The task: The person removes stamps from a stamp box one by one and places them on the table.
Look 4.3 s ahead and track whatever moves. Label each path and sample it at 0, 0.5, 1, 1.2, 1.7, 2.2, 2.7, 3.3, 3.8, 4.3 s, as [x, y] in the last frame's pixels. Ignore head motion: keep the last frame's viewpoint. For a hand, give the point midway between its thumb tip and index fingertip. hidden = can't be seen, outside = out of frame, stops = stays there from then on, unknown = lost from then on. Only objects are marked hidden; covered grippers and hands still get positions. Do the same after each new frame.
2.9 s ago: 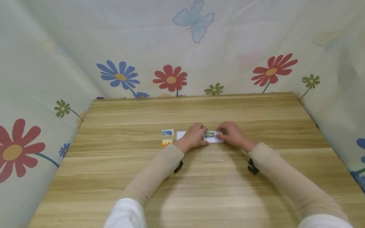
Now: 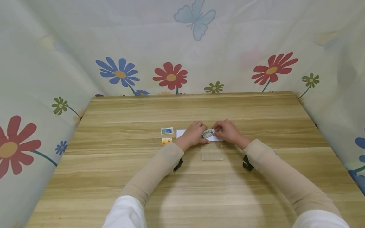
green postage stamp: [208, 134] [208, 135] [211, 132] [210, 132] [214, 131] [221, 131] [227, 134] [231, 136] stops
right hand: [209, 131] [210, 130] [213, 129] [214, 129] [217, 128] [223, 128] [229, 130] [233, 133] stops

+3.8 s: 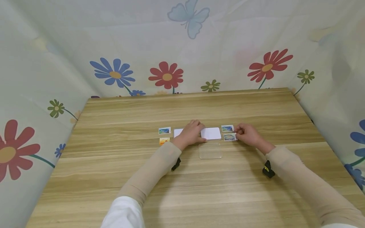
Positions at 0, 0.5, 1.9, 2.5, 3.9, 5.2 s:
right hand: [231, 133] [229, 134] [227, 129] [219, 136] [210, 150] [214, 150]

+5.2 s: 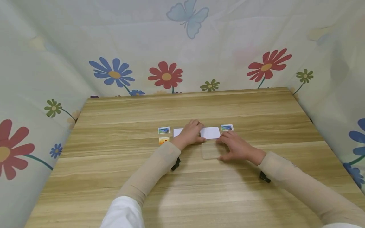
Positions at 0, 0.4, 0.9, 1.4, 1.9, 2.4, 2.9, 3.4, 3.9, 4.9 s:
clear plastic box lid: [212, 151] [215, 147] [215, 140] [214, 135] [214, 133] [211, 132] stops
right hand: [214, 149] [216, 146] [217, 138] [217, 134] [215, 132] [212, 132] [211, 132] stops

